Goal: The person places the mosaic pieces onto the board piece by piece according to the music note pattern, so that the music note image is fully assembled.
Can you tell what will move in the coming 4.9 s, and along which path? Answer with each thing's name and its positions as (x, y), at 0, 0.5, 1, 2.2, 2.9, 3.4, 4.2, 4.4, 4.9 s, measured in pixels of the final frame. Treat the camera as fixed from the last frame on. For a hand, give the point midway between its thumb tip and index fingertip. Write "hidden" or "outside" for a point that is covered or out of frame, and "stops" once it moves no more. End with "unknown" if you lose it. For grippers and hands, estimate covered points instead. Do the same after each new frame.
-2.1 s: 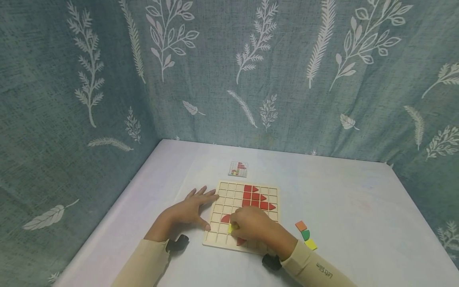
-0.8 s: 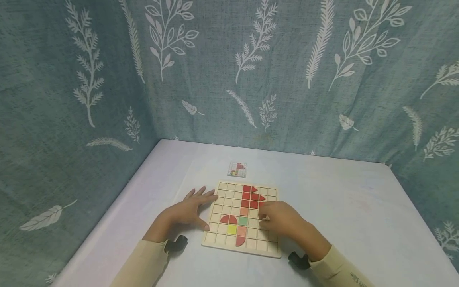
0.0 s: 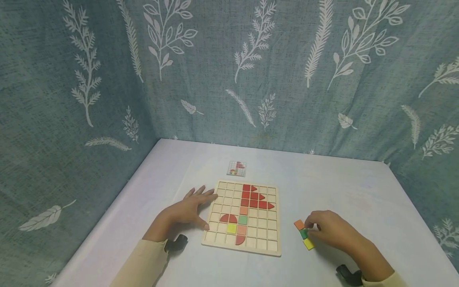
yellow square tile: (308, 244) (309, 246) (300, 242) (254, 233) (231, 238) stops
right hand: (299, 231) (301, 247) (293, 244) (247, 235) (224, 239) (226, 240) (225, 240) (227, 240) (247, 227)

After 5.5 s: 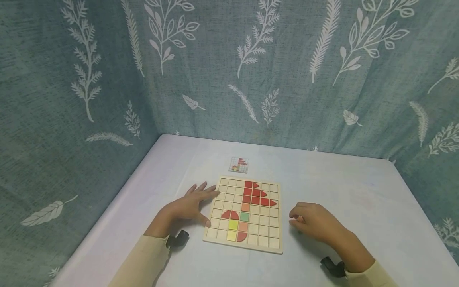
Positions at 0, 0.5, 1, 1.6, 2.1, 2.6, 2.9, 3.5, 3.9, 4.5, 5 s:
orange square tile: (300, 219) (300, 219) (300, 219) (300, 221) (301, 220) (303, 219) (305, 217) (294, 214) (288, 216) (292, 217) (295, 217)
right hand: (284, 220) (301, 223) (292, 226) (291, 221) (294, 222) (296, 222) (297, 220) (286, 214) stops

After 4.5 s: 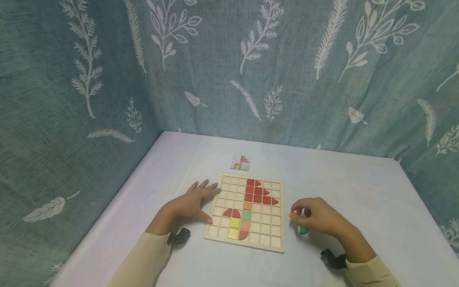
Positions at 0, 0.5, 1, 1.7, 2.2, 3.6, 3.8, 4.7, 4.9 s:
orange square tile: (294, 216) (297, 216) (300, 215) (301, 215) (302, 216) (315, 201) (314, 198) (310, 194) (309, 193)
right hand: (287, 216) (287, 214) (290, 215) (292, 216) (294, 216) (303, 189) stops

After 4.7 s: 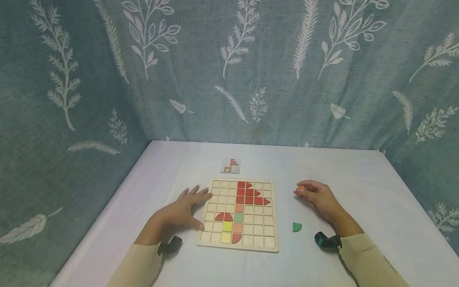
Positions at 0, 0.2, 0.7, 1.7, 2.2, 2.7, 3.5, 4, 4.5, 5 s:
orange square tile: (301, 191) (300, 190) (297, 191) (233, 212) (223, 220) (218, 225) stops
right hand: (291, 187) (292, 187) (289, 189) (229, 210) (218, 218) (211, 224) (208, 227) (207, 229) (224, 222) (261, 219)

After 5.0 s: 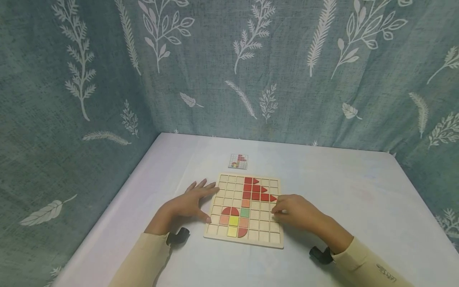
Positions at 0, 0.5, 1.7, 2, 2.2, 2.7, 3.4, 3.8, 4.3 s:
green quarter-circle tile: (303, 225) (303, 225) (302, 221) (295, 220) (282, 219) (244, 224) (222, 230) stops
right hand: (267, 215) (295, 220) (293, 223) (286, 220) (273, 219) (237, 226) (215, 232) stops

